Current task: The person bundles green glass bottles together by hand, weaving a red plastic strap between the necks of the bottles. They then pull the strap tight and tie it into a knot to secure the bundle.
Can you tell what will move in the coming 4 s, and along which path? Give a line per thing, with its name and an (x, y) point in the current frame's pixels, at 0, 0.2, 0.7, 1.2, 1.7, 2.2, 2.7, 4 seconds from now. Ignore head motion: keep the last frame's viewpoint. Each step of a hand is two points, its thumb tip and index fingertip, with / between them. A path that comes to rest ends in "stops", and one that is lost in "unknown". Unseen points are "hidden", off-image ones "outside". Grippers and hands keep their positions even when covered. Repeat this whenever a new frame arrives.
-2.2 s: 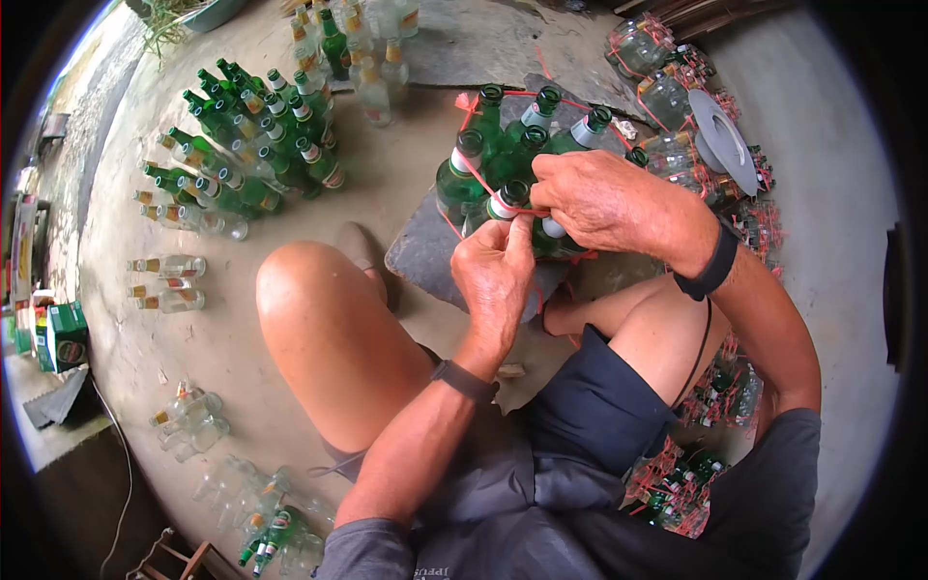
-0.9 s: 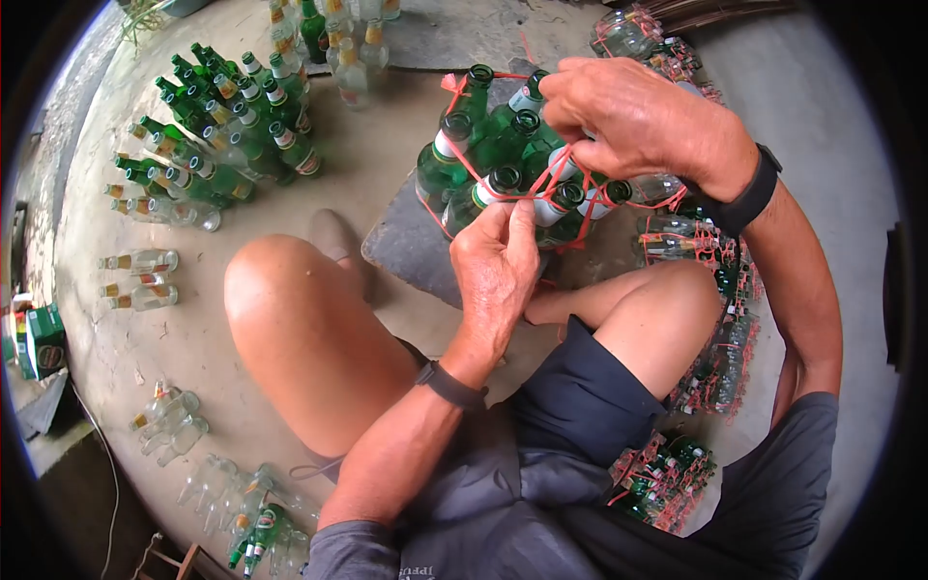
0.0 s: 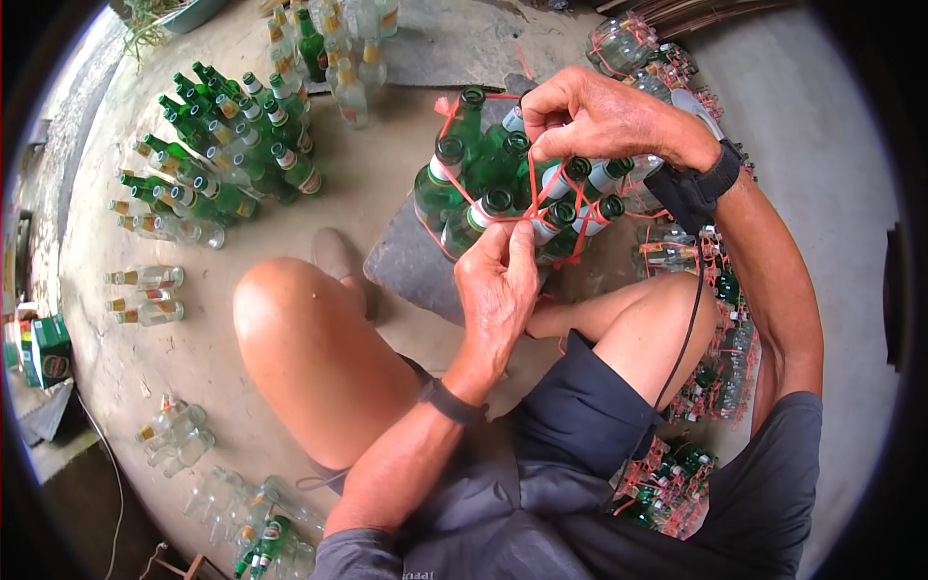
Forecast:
red plastic strap: (532, 209) (533, 208) (528, 206) (526, 203) (523, 200) (519, 202) (518, 205) (508, 214)
left hand: (522, 220)/(535, 235) (521, 218)/(534, 235) (523, 221)/(533, 242) (521, 223)/(531, 224) (519, 222)/(529, 228) (513, 224)/(522, 229) (510, 239)/(519, 254) (492, 243)/(509, 262)
right hand: (540, 155)/(556, 145) (538, 151)/(546, 142) (517, 134)/(521, 123) (512, 130)/(512, 119) (510, 126)/(511, 116) (514, 130)/(510, 126) (528, 133)/(506, 136) (511, 308)/(523, 280)

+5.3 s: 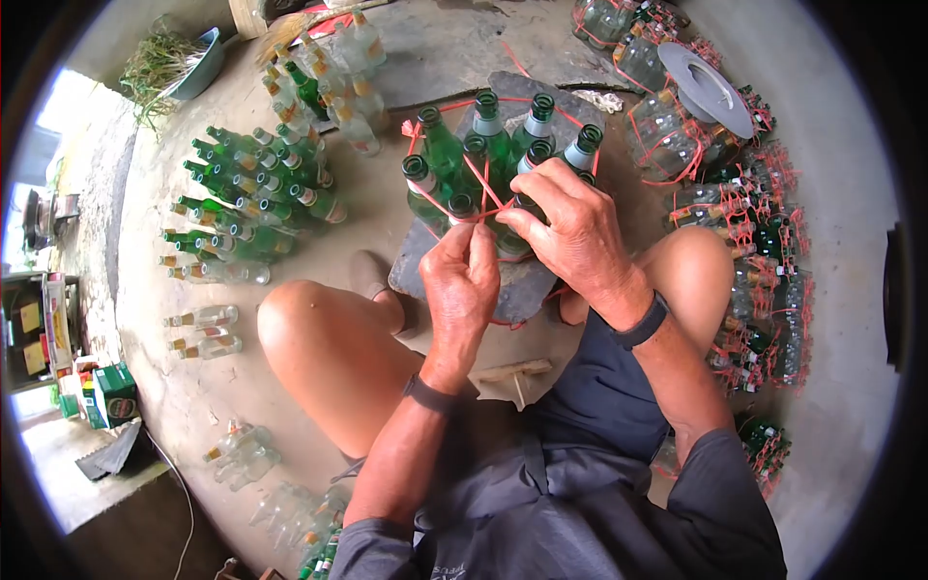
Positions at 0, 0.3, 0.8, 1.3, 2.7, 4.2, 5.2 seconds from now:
bundle of green glass bottles: (494, 167) (492, 169) (489, 167) (493, 165) (499, 164) (492, 175) (477, 176)
red plastic strap: (484, 212) (485, 213) (485, 209) (492, 196) (483, 206) (485, 233) (467, 227)
left hand: (481, 227)/(485, 232) (483, 240)/(484, 248) (475, 248)/(478, 248) (474, 203)/(466, 209) (444, 207)/(443, 208) (472, 248)/(470, 240) (461, 224)/(460, 237)
right hand: (511, 214)/(521, 190) (508, 212)/(524, 198) (507, 210)/(519, 191) (507, 206)/(521, 194) (518, 202)/(531, 195) (546, 188)/(537, 163) (487, 215)/(476, 226)

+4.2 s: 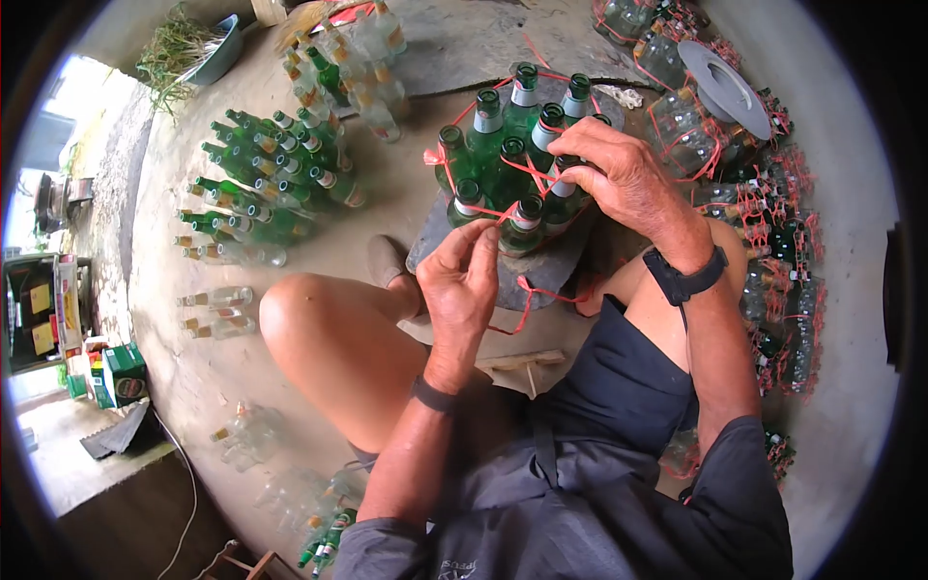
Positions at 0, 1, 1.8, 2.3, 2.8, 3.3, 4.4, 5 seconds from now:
bundle of green glass bottles: (515, 159) (497, 160) (481, 159) (481, 159) (481, 159) (481, 159) (481, 159) (496, 156)
red plastic strap: (506, 216) (488, 210) (488, 202) (493, 199) (502, 195) (502, 192) (499, 196) (485, 200)
left hand: (493, 230)/(491, 222) (482, 207)/(481, 221) (488, 207)/(494, 227) (489, 205)/(499, 232) (495, 203)/(505, 214) (498, 205)/(504, 197) (479, 214)/(493, 217) (470, 213)/(476, 224)
right hand: (568, 174)/(560, 149) (509, 198)/(498, 209) (516, 185)/(501, 185) (516, 184)/(517, 169) (527, 152)/(534, 138) (513, 131)/(512, 122) (515, 129)/(509, 136) (509, 215)/(522, 191)

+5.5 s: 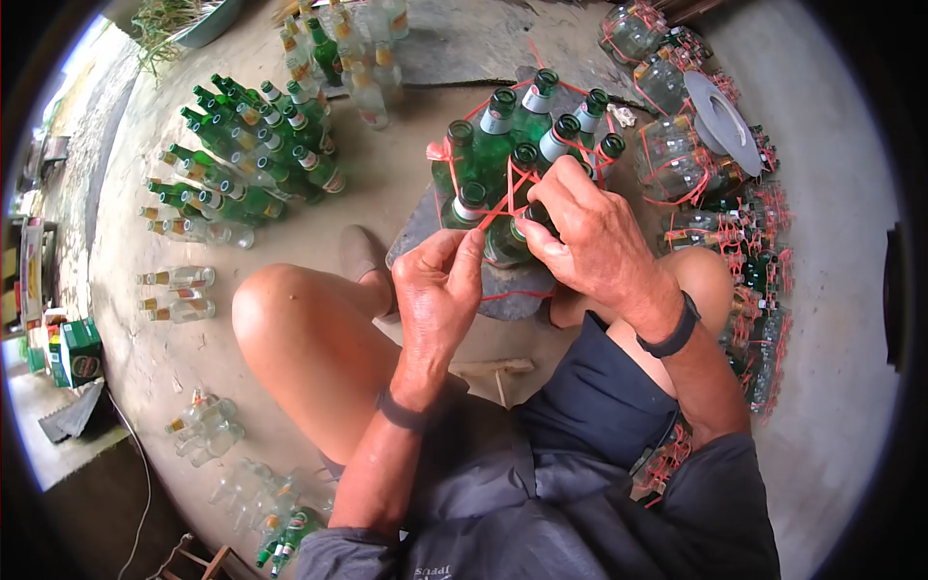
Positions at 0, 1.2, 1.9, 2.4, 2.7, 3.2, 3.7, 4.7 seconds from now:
bundle of green glass bottles: (519, 164) (540, 182) (549, 180) (547, 179) (547, 182) (546, 180) (541, 184) (530, 181)
red plastic strap: (496, 212) (551, 251) (565, 235) (550, 238) (545, 241) (545, 240) (533, 248) (493, 233)
left hand: (482, 231)/(477, 243) (545, 281)/(538, 288) (550, 237)/(542, 244) (523, 225)/(517, 224) (513, 232)/(504, 231) (503, 240)/(499, 237) (493, 256)/(489, 252) (494, 235)/(496, 234)
right hand: (526, 229)/(545, 208) (583, 252)/(599, 237) (581, 252)/(595, 245) (579, 256)/(593, 243) (576, 259)/(594, 243) (577, 261)/(591, 241) (577, 263)/(597, 244) (559, 228)/(551, 219)

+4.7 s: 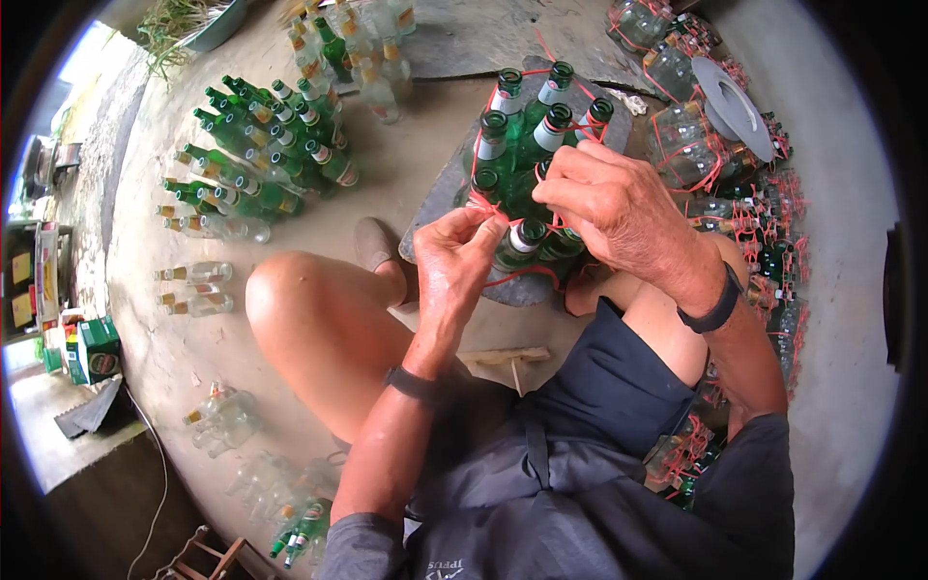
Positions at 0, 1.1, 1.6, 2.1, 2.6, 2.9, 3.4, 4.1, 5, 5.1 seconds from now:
red plastic strap: (500, 216) (497, 212) (500, 211) (514, 217) (534, 206) (536, 203) (535, 201) (527, 203) (520, 214) (519, 213)
left hand: (501, 217)/(503, 217) (507, 202)/(509, 223) (507, 206)/(510, 225) (503, 208)/(516, 224) (513, 208)/(524, 214) (519, 211)/(530, 214) (521, 212)/(530, 203) (514, 214)/(525, 202) (490, 233)/(493, 245) (486, 235)/(491, 248)
right hand: (563, 207)/(554, 198) (539, 204)/(536, 201) (543, 205)/(536, 202) (552, 201)/(578, 187) (559, 174)/(585, 170) (565, 162)/(585, 154) (560, 152)/(578, 141) (550, 147)/(557, 138) (572, 151)/(562, 150) (571, 151)/(563, 151)

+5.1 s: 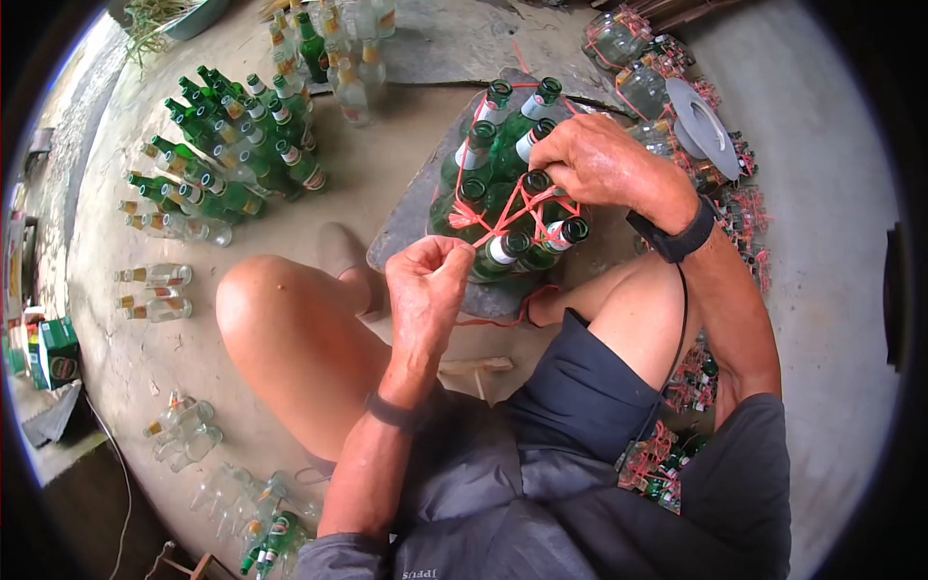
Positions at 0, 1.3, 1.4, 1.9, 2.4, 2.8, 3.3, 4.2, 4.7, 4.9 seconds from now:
red plastic strap: (499, 226) (489, 232) (490, 232) (491, 233) (491, 230) (490, 226) (489, 223) (492, 224) (520, 230) (521, 229)
left hand: (465, 247)/(470, 260) (448, 265)/(452, 279) (448, 268)/(451, 282) (460, 249)/(460, 253) (476, 241)/(470, 256) (463, 234)/(456, 235) (451, 225)/(449, 197) (452, 234)/(457, 177) (494, 245)/(486, 201) (498, 243)/(490, 200)
right hand: (555, 167)/(546, 166) (461, 266)/(456, 268) (458, 264)/(453, 271) (462, 270)/(468, 285) (477, 317)/(484, 318) (553, 240)/(568, 221) (560, 236)/(569, 222) (564, 241)/(573, 207) (593, 212)/(584, 181) (593, 214)/(583, 183)

